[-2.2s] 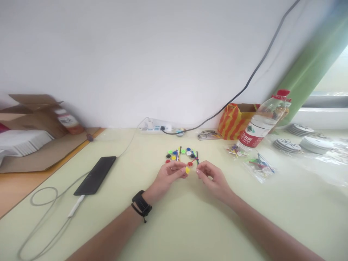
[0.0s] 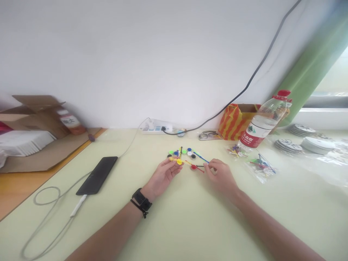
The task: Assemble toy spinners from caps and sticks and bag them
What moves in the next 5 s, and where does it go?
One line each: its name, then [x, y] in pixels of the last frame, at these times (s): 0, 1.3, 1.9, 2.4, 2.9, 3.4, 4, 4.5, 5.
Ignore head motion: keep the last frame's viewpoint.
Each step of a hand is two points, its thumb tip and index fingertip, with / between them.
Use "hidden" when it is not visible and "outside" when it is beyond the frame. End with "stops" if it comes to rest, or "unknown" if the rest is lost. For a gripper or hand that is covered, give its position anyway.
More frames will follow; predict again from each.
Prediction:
yellow toy spinner: [179, 162] [190, 169] [201, 170] [211, 164] stops
red toy spinner: [194, 167] hidden hidden [217, 167] [216, 163] stops
black spinner stick: [200, 166] [191, 162] [197, 166] [207, 161] [201, 161] [202, 164] [201, 171] [196, 171] [190, 169]
black spinner cap: [194, 156] [194, 156] [194, 156] [194, 156] [194, 156] [194, 156] [194, 156] [191, 174] [192, 177]
left hand: [177, 161]/[178, 159] [186, 171]/[186, 167] [189, 172]/[188, 173] [188, 171]/[187, 173] [189, 172]/[188, 173] [189, 172]/[189, 174] [189, 179]/[189, 172] [189, 180]/[191, 174] [190, 176]/[191, 179]
right hand: [205, 165]/[209, 174] [197, 174]/[194, 169] [201, 172]/[200, 175] [213, 164]/[214, 169] [202, 171]/[200, 165] [200, 173]/[198, 169] [200, 171]/[206, 179] [199, 173]/[203, 179] [195, 177]/[193, 180]

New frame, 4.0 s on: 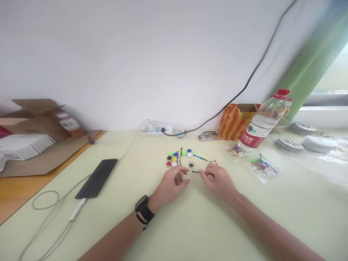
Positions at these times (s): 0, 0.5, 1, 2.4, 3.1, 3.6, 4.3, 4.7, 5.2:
black spinner stick: [201, 173] [196, 172] [190, 170] [188, 172] [187, 176] [186, 177] [191, 175] stops
black spinner cap: [191, 165] [191, 175] [192, 179] [190, 174] [188, 176] [188, 176] [189, 173] stops
left hand: [189, 181]/[190, 174] [189, 182]/[191, 175] [190, 178]/[191, 181] [191, 179]/[191, 171] [192, 178]/[189, 176] [183, 165]/[191, 171] [188, 172]/[189, 168] [189, 173]/[190, 170] [192, 179]/[191, 172]
right hand: [201, 172]/[207, 181] [199, 174]/[204, 181] [196, 179]/[194, 182] [198, 176]/[196, 180] [195, 176]/[195, 175] [198, 174]/[195, 171] [201, 173]/[197, 162] [199, 172]/[201, 177] [196, 177]/[194, 163]

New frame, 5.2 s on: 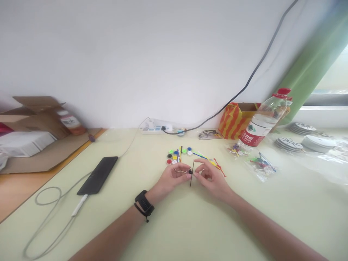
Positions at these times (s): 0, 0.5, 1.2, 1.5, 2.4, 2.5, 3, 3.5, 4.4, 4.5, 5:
black spinner cap: [190, 172] [190, 171] [191, 172] [191, 172] [191, 173] [191, 174] [190, 173] [188, 170] [190, 171] [190, 172] [198, 174]
left hand: [192, 177]/[191, 170] [191, 175]/[190, 169] [192, 176]/[191, 170] [193, 175]/[191, 170] [193, 175]/[192, 171] [193, 175]/[191, 171] [192, 175]/[191, 171] [188, 169]/[190, 170] [191, 175]/[186, 172] [191, 178]/[188, 171] [192, 179]/[187, 170]
right hand: [196, 174]/[194, 162] [201, 166]/[206, 178] [196, 174]/[193, 165] [195, 175]/[191, 165] [196, 176]/[195, 168] [195, 176]/[194, 167] [200, 168]/[207, 184] [199, 173]/[195, 172] [198, 175]/[195, 174] [197, 176]/[193, 172] [203, 175]/[205, 179]

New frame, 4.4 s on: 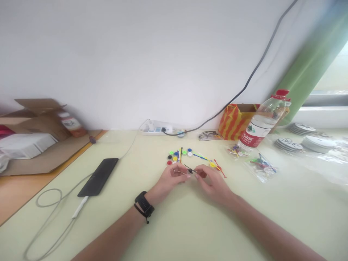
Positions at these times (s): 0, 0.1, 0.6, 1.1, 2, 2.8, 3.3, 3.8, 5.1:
black spinner stick: [191, 170] [191, 172] [199, 173] [212, 164] [229, 166] stops
black spinner cap: [190, 171] [190, 172] [198, 174] [212, 167] [226, 166] stops
left hand: [191, 176]/[187, 172] [191, 178]/[188, 172] [193, 180]/[188, 171] [193, 180]/[191, 180] stops
right hand: [198, 176]/[195, 175] [198, 177]/[194, 173] [203, 176]/[205, 180] [216, 170]/[218, 175] [199, 177]/[197, 167] [202, 172]/[203, 162] [202, 169]/[203, 156] [207, 163]/[205, 156] [199, 175]/[195, 161]

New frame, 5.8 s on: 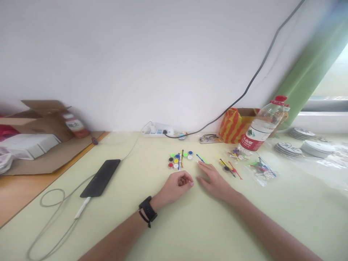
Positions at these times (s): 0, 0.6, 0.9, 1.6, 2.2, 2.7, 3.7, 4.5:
white spinner cap: [190, 157] [190, 157] [190, 157] [190, 157] [190, 183] [191, 177] [193, 178] [190, 176]
white spinner stick: hidden hidden hidden hidden [193, 181] [190, 177] stops
left hand: [195, 184]/[193, 185] [194, 182]/[192, 184] [193, 182]/[192, 183] [193, 181]/[192, 182] [193, 185]/[192, 185] [196, 182]/[193, 179] [194, 179]/[194, 177] [193, 176]/[188, 174]
right hand: [199, 178]/[197, 164] [199, 178]/[195, 165] [199, 179]/[195, 166] [199, 176]/[196, 169] [198, 175]/[206, 185] [196, 178]/[193, 183] [197, 176]/[197, 175] [194, 178]/[194, 176]

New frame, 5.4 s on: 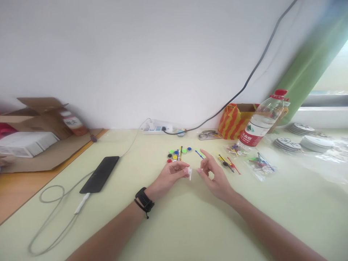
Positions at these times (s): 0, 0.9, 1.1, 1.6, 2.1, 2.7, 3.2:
right hand: [199, 170]/[200, 152] [195, 173]/[197, 171] [195, 173]/[195, 170] [199, 173]/[209, 149] [200, 169]/[202, 172] [196, 174]/[195, 163] [199, 172]/[210, 184]

